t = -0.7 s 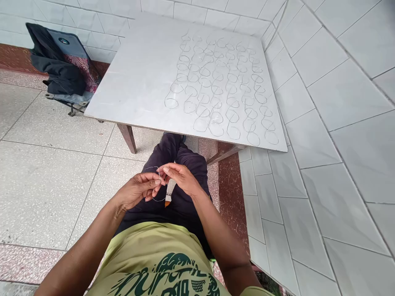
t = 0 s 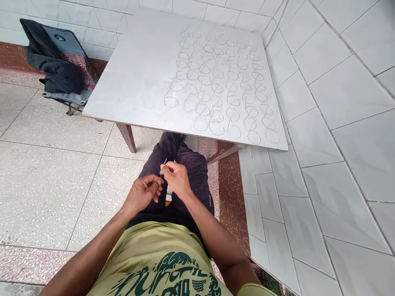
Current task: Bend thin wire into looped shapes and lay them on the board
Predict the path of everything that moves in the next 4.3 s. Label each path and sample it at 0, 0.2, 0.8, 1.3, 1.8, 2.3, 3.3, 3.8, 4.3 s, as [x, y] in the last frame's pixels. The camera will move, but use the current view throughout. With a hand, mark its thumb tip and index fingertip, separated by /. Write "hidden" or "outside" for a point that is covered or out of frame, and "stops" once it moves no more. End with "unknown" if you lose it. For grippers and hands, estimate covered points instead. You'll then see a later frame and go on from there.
left hand: [164, 182]/[163, 188] [162, 180]/[163, 184] [152, 175]/[155, 181] [159, 177]/[160, 173] [157, 179]/[156, 185] [155, 178]/[157, 175] [156, 181]/[158, 175] [160, 183]/[159, 177] [160, 178]/[158, 183]
right hand: [160, 165]/[163, 176] [164, 162]/[162, 172] [166, 174]/[159, 178] [168, 174]/[161, 170] [163, 177]/[157, 173] stops

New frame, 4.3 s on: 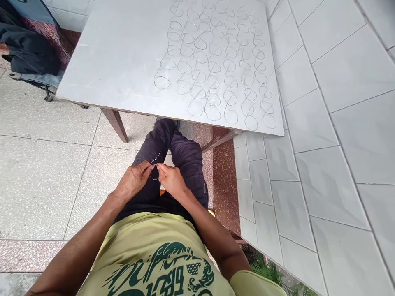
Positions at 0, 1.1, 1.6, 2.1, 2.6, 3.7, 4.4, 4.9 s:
thin wire loop: [155, 169] [158, 190] [156, 182] [155, 164] [154, 160] [152, 146] [162, 102] [166, 102]
left hand: [153, 168]/[151, 173] [160, 185]/[157, 192] [158, 178]/[154, 189] [157, 171]/[154, 165] [154, 169]/[154, 161] [150, 143]/[149, 148] [162, 96]/[161, 101] [166, 98]/[164, 105]
right hand: [159, 168]/[154, 172] [159, 173]/[156, 172] [163, 161]/[154, 162] [161, 163]/[159, 168] [161, 161]/[155, 159] [170, 157]/[163, 162] [167, 168]/[165, 175] [166, 169]/[166, 176]

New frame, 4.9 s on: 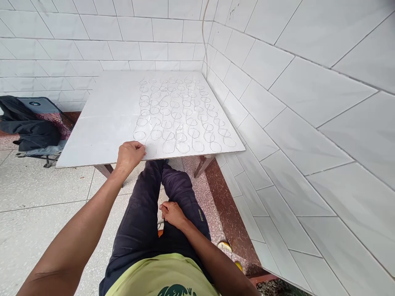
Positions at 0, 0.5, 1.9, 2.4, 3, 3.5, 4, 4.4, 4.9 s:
left hand: [145, 148]/[145, 153] [147, 146]/[147, 149] [128, 238]/[126, 250] unknown
right hand: [161, 207]/[162, 215] [161, 206]/[161, 214] [157, 213]/[158, 217] unknown

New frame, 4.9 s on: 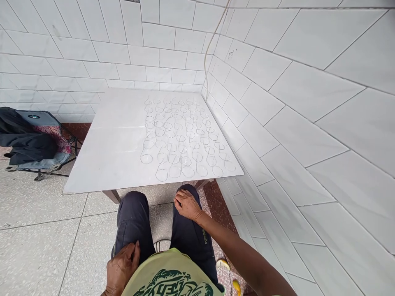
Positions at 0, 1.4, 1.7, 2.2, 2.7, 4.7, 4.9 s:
left hand: [137, 247]/[134, 254] [136, 247]/[137, 252] [137, 246]/[137, 253] [140, 240]/[137, 252] [137, 200]/[129, 215] [136, 121]/[129, 129] [136, 121]/[130, 129]
right hand: [175, 199]/[176, 203] [176, 201]/[177, 205] [176, 201]/[177, 205] [179, 200]/[179, 204] [180, 210]/[178, 213] unknown

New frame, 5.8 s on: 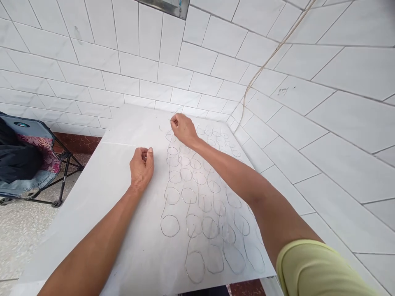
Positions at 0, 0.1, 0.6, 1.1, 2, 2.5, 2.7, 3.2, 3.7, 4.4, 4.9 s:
thin wire loop: [166, 125] [164, 135] [157, 151] [159, 156] [160, 157] [164, 157] [163, 157] [163, 158] [163, 159] [164, 157] [169, 161]
left hand: [152, 150]/[150, 155] [152, 149]/[149, 150] [150, 150]/[155, 152] [153, 151]/[157, 156] [152, 148]/[154, 155] [156, 151]/[158, 153] [153, 149]/[153, 152] [155, 150]/[154, 152] [156, 150]/[156, 153] [157, 152]/[158, 153] [163, 155]/[163, 159]
right hand: [174, 122]/[173, 125] [172, 131]/[171, 133] [162, 149]/[163, 151] [169, 138]/[166, 147] [173, 144]/[167, 150] [179, 142]/[171, 149] [177, 146]/[169, 151] [176, 158]/[173, 159] [168, 165]/[168, 169] [172, 162]/[166, 158] [179, 168]/[171, 160]

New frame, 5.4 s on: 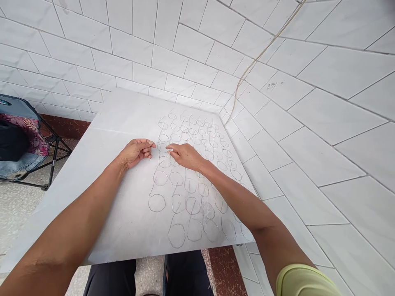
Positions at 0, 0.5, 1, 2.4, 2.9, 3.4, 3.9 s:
thin wire loop: [160, 149] [165, 170] [172, 210] outside [136, 290] [143, 289] [142, 268]
left hand: [153, 143]/[154, 147] [161, 160]/[161, 166] [163, 208]/[168, 211] outside/[144, 293] outside/[145, 283] outside/[151, 288] [114, 282]/[144, 272]
right hand: [169, 152]/[164, 151] [176, 173]/[167, 165] [185, 215]/[173, 193] outside/[143, 253] outside/[140, 258] outside/[145, 260] [165, 283]/[152, 248]

